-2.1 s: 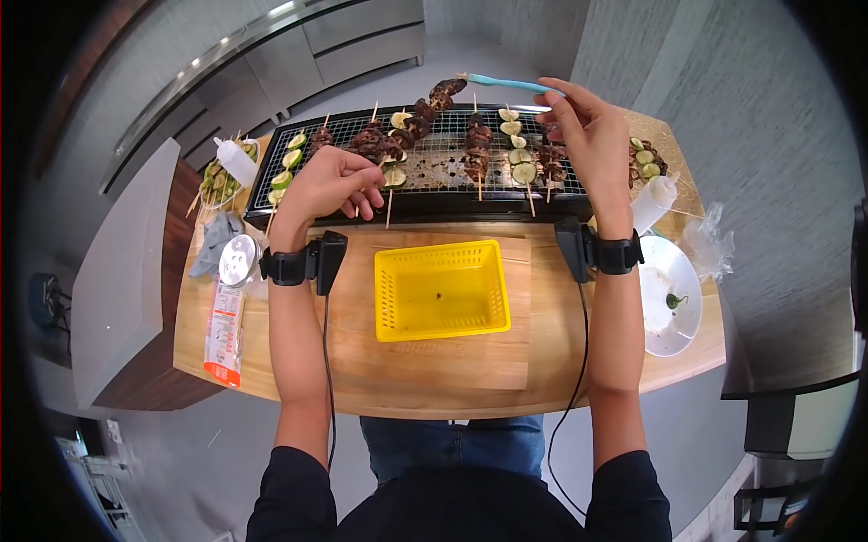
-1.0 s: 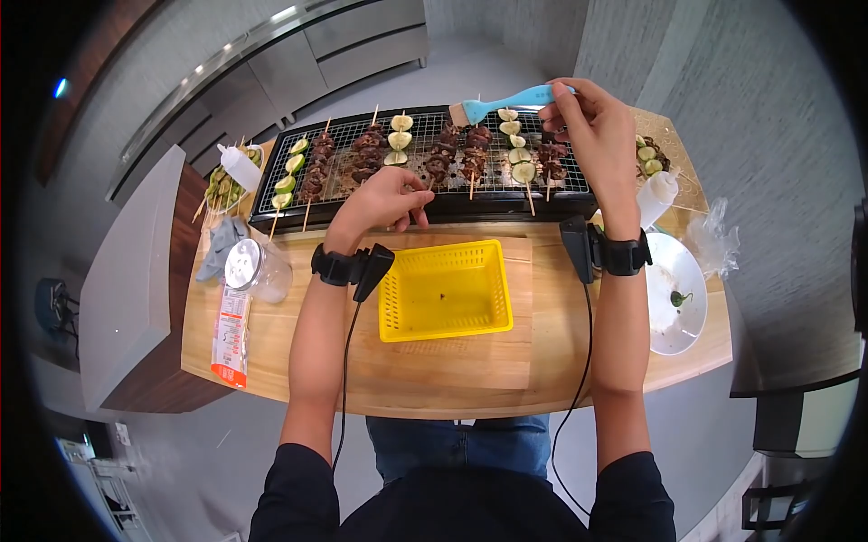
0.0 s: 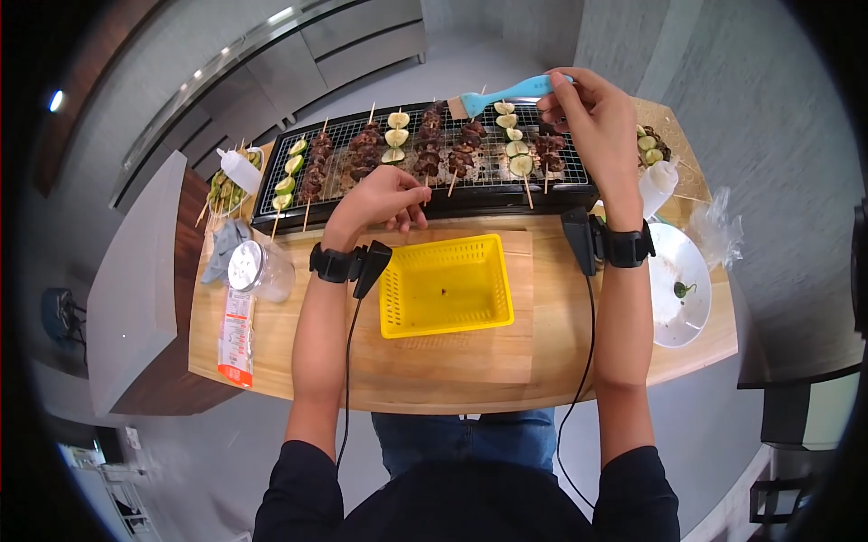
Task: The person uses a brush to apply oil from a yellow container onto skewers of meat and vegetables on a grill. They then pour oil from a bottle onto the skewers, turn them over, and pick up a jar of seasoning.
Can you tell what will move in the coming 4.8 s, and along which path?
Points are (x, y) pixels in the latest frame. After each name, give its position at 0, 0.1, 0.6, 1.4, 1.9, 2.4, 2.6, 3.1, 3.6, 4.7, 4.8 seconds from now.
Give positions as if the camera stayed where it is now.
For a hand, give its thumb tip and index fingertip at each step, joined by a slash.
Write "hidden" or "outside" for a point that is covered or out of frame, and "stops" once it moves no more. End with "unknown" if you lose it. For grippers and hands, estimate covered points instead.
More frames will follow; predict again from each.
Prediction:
blue basting brush: (507, 93) (509, 92) (524, 82) (567, 68) (570, 68) (543, 77) (533, 82) (516, 87) (503, 83) (482, 106) (482, 98)
meat skewer: (465, 148) (465, 148) (465, 148) (482, 136) (480, 143) stops
zucchini slice skewer: (395, 140) (395, 140) (395, 140) (395, 140) (395, 140) (395, 140) (394, 148) (391, 141) (409, 93) (426, 106) (428, 106)
left hand: (428, 194)/(425, 202) (428, 194)/(424, 203) (444, 180)/(432, 191) (494, 181)/(475, 199) (488, 179)/(467, 200) (387, 181)/(375, 200) (392, 197)/(378, 214) (374, 183)/(375, 197) (370, 156)/(375, 172) (390, 168)/(394, 180) (391, 169)/(394, 180)
right hand: (558, 77)/(551, 78) (558, 77)/(551, 76) (580, 71)/(566, 71) (625, 66)/(607, 63) (631, 66)/(613, 63) (603, 67)/(589, 65) (592, 70)/(579, 70) (572, 75)/(562, 79) (568, 70)/(553, 73) (527, 92)/(522, 86) (529, 88)/(524, 83)

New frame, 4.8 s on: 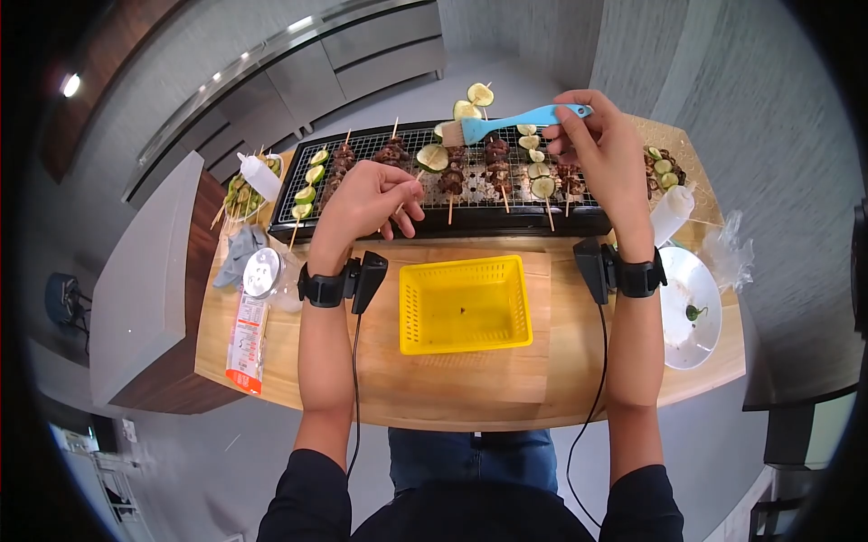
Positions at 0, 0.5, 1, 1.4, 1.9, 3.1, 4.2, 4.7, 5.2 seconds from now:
blue basting brush: (513, 121) (519, 124) (517, 118) (541, 107) (549, 112) (541, 91) (540, 115) (544, 110) (565, 98)
zucchini slice skewer: (454, 125) (459, 129) (464, 133) (463, 131) (466, 129) stops
right hand: (559, 113)/(553, 107) (563, 115)/(562, 106) (563, 112)/(558, 105) (586, 105)/(583, 97) (592, 106)/(591, 101) (600, 97)/(591, 85) (590, 106)/(585, 100) (589, 107)/(585, 100) (610, 102)/(606, 95)

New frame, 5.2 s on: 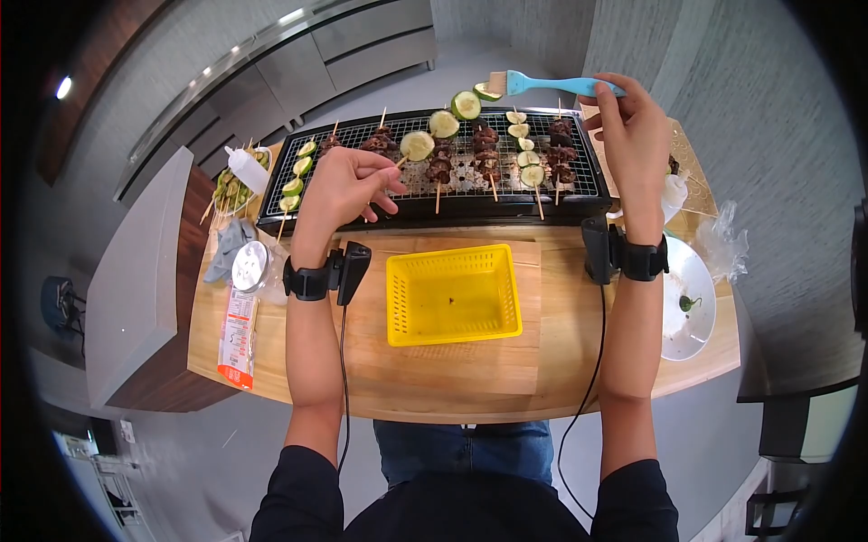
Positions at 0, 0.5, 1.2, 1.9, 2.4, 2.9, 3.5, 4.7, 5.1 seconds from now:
blue basting brush: (553, 84) (558, 91) (545, 92) (542, 95) (535, 98) (529, 98) (535, 83) (526, 91) (521, 86)
zucchini slice skewer: (454, 115) (458, 115) (395, 140) (405, 156) stops
meat skewer: (377, 142) (377, 142) (377, 142) (377, 142) (371, 157) (376, 139) (424, 119) (435, 125) (439, 128)
left hand: (393, 170)/(395, 173) (393, 170)/(395, 173) (390, 180)/(387, 191) (378, 188)/(360, 210) (374, 202)/(366, 216) (353, 169)/(360, 187) (366, 162)/(375, 177) (379, 164)/(387, 178) (385, 164)/(392, 180)
right hand: (600, 88)/(596, 82) (600, 90)/(597, 85) (591, 90)/(587, 85) (586, 91)/(582, 86) (578, 91)/(575, 87) (577, 89)/(574, 86) (586, 83)/(581, 76) (577, 87)/(573, 82) (576, 83)/(571, 76)

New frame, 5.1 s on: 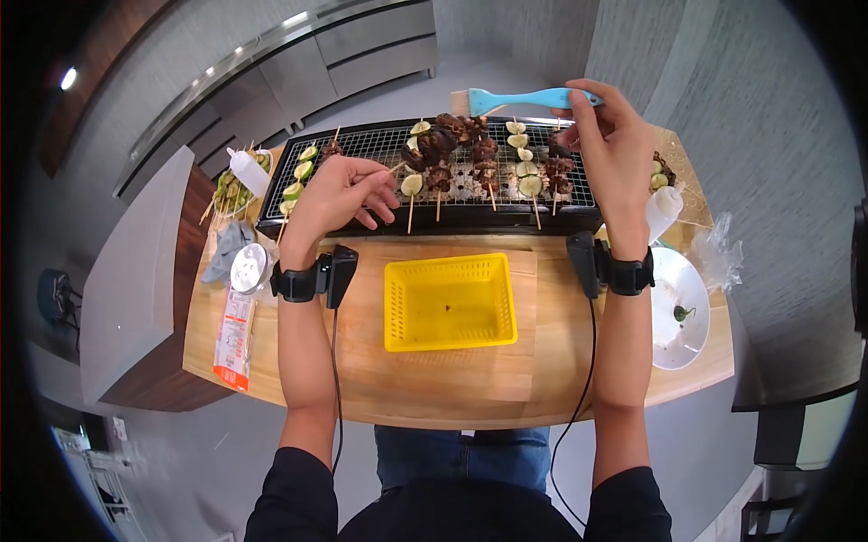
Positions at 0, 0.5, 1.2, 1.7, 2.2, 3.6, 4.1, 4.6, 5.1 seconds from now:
blue basting brush: (522, 99) (523, 106) (512, 108) (505, 117) (498, 129) (483, 136) (494, 125) (499, 112) (521, 100)
meat skewer: (442, 140) (433, 138) (433, 141) (432, 143) (435, 137) (429, 122) (434, 127) (432, 133) (432, 135)
right hand: (575, 97)/(571, 90) (573, 100)/(570, 94) (565, 102)/(561, 94) (555, 105)/(553, 97) (542, 114)/(539, 106) (529, 120)/(525, 110) (541, 111)/(539, 103) (552, 103)/(551, 95) (571, 98)/(569, 92)

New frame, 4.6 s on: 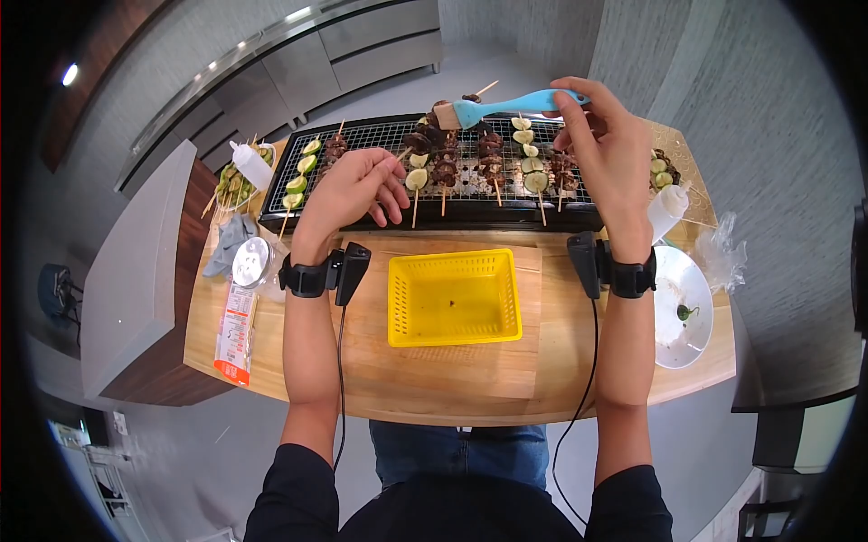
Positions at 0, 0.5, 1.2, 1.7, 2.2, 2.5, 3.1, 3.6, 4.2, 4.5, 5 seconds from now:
blue basting brush: (507, 106) (529, 95) (531, 99) (534, 99) (538, 90) (536, 100) (542, 99) (530, 95) (516, 105) (509, 101) (503, 108)
right hand: (560, 98)/(559, 90) (580, 93)/(577, 87) (581, 97)/(578, 87) (584, 95)/(580, 84) (589, 92)/(585, 81) (585, 96)/(582, 85) (592, 95)/(589, 85) (587, 92)/(583, 82) (572, 98)/(567, 85) (567, 95)/(562, 83) (559, 98)/(556, 88)

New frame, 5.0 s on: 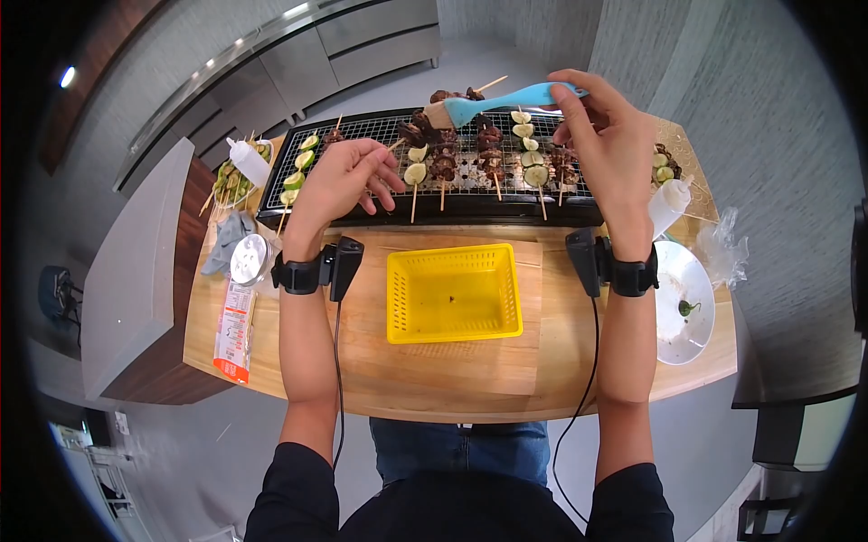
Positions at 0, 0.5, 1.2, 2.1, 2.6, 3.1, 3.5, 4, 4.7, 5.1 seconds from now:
blue basting brush: (502, 100) (505, 109) (506, 115) (546, 80) (545, 91) (546, 88) (552, 89) (548, 92) (537, 87) (521, 97)
right hand: (559, 91)/(556, 80) (553, 97)/(550, 86) (556, 100)/(553, 90) (600, 85)/(598, 75) (594, 87)/(591, 81) (594, 88)/(592, 78) (599, 88)/(599, 79) (595, 86)/(593, 80) (590, 85)/(588, 74) (573, 89)/(572, 80)

